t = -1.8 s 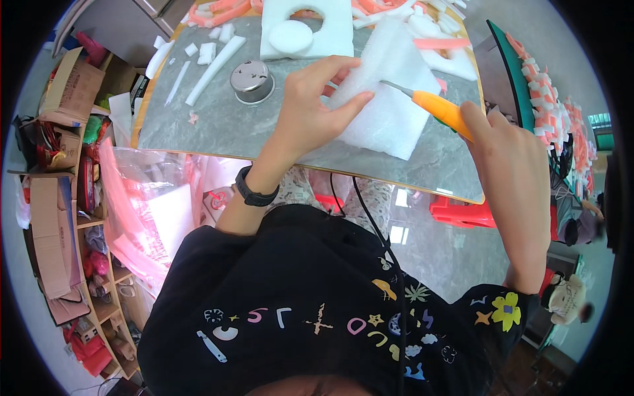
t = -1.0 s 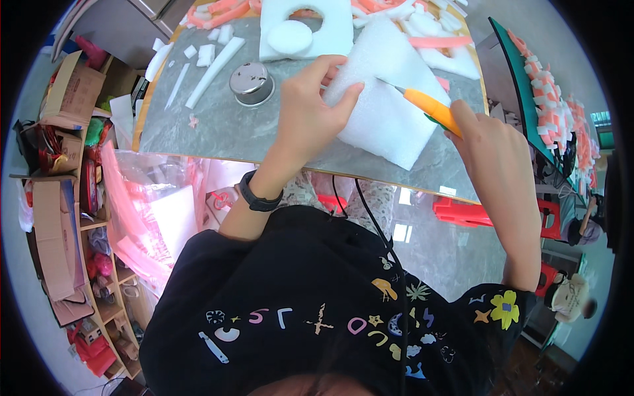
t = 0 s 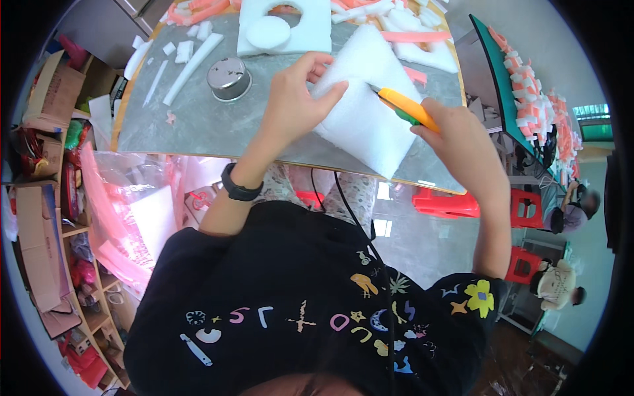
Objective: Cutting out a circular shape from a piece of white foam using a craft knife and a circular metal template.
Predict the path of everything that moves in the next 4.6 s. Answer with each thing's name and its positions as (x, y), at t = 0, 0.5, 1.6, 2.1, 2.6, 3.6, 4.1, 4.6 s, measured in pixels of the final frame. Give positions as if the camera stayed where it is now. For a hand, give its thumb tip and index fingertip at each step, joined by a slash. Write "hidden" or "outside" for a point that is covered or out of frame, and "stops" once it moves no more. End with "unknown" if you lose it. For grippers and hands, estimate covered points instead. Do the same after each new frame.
white foam sheet: (367, 103) (363, 107) (370, 95) (378, 94) (373, 92) (376, 93) stops
yellow and green craft knife: (404, 106) (398, 107) (392, 106) (396, 114) (395, 118) (434, 108) (436, 111) (437, 119)
left hand: (345, 84)/(334, 67) (346, 95)/(328, 83) (340, 86)/(329, 80) (344, 91)/(332, 82) (335, 84)/(322, 78) (334, 84)/(349, 90) (332, 84)/(349, 90) (343, 121)/(345, 94)
right hand: (418, 128)/(433, 118) (401, 131)/(427, 121) (388, 125)/(414, 131) (390, 131)/(416, 145) (388, 134)/(413, 147) (423, 119)/(417, 123) (422, 121)/(418, 123) (424, 125)/(420, 127)

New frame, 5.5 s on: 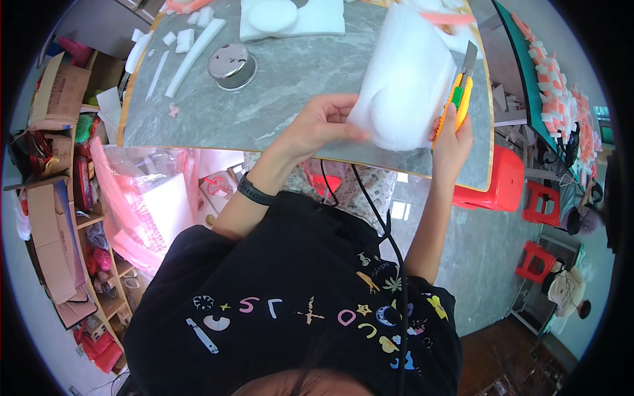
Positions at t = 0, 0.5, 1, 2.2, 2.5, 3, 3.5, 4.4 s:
white foam sheet: (404, 81) (435, 68) (418, 93) (360, 121) (346, 120) (345, 114) (350, 124) (345, 124)
yellow and green craft knife: (459, 97) (464, 110) (532, 150) (476, 163) (473, 159) (464, 128) (442, 96) (451, 126)
left hand: (364, 136)/(375, 108) (386, 72)/(393, 62) (426, 27)/(435, 20) (357, 97)/(315, 72) (345, 99)/(315, 68) (366, 99)/(334, 71) (388, 100)/(359, 74) (371, 85)/(339, 65)
right hand: (451, 104)/(443, 112) (460, 117)/(450, 117) (529, 147)/(525, 129) (471, 178)/(483, 163) (478, 178)/(489, 161) (478, 158)/(489, 144) (463, 122)/(475, 116) (462, 147)/(474, 141)

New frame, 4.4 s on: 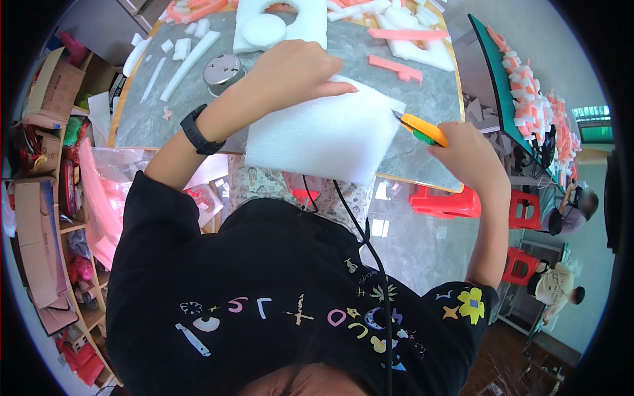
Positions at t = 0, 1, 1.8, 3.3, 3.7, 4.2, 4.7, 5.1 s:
white foam sheet: (325, 129) (329, 136) (342, 124) (333, 124) (332, 101) (351, 130) (355, 131) (354, 124)
yellow and green craft knife: (422, 129) (402, 127) (427, 129) (430, 153) (475, 149) (396, 149) (387, 137) (380, 137)
left hand: (348, 93)/(320, 76) (359, 102)/(332, 94) (365, 85)/(333, 80) (363, 76)/(340, 76) (326, 45)/(307, 57) (333, 102)/(325, 87) (342, 149)/(332, 98) (349, 154)/(330, 103)
right hand: (433, 147)/(445, 141) (416, 143)/(424, 141) (426, 149)/(436, 149) (429, 173)/(439, 167) (461, 166)/(470, 164) (395, 164)/(409, 170) (387, 155)/(407, 158) (380, 154)/(399, 160)

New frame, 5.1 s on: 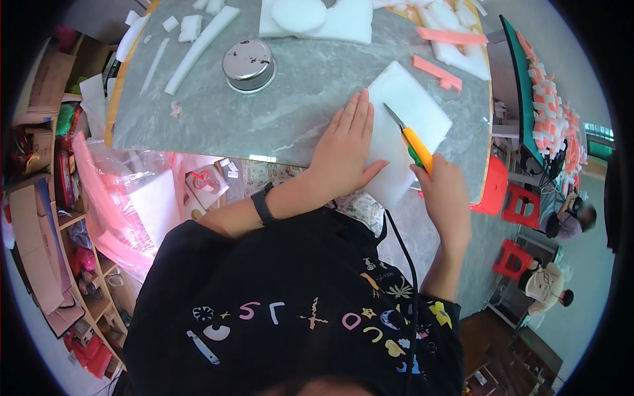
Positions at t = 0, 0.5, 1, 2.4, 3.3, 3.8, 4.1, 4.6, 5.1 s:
white foam sheet: (392, 133) (394, 132) (394, 137) (381, 147) (381, 143) (379, 144) (377, 144) (375, 143) (374, 155)
yellow and green craft knife: (416, 148) (424, 142) (442, 148) (455, 112) (453, 110) (452, 109) (452, 109) (454, 110) (452, 154)
left hand: (383, 162)/(370, 106) (383, 161)/(368, 104) (376, 162)/(368, 104) (406, 123)/(417, 106) (422, 112)/(414, 104) (425, 100)/(411, 95) (423, 90)/(408, 87) (427, 88)/(407, 86) (392, 123)/(389, 103)
right hand: (415, 166)/(431, 174) (430, 163)/(447, 163) (453, 164)/(464, 157) (446, 110)/(442, 113) unknown

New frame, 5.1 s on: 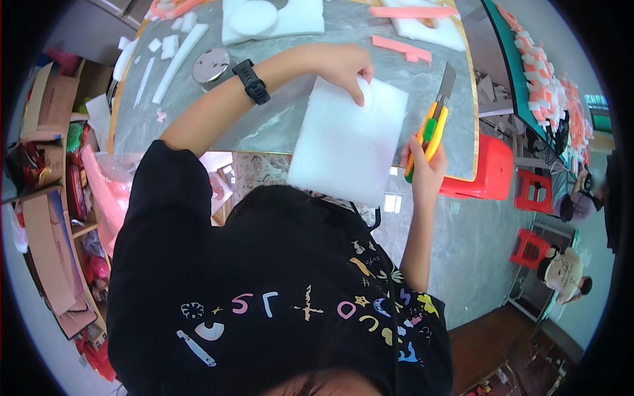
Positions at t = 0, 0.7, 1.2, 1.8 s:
yellow and green craft knife: (431, 127) (397, 166) (397, 165) (407, 163)
left hand: (360, 104)/(358, 86) (345, 96)/(347, 73) (330, 117)/(349, 76) (329, 106)/(346, 80)
right hand: (411, 137)/(413, 135) (403, 180)/(413, 168) (403, 179)/(413, 167) (415, 178)/(425, 163)

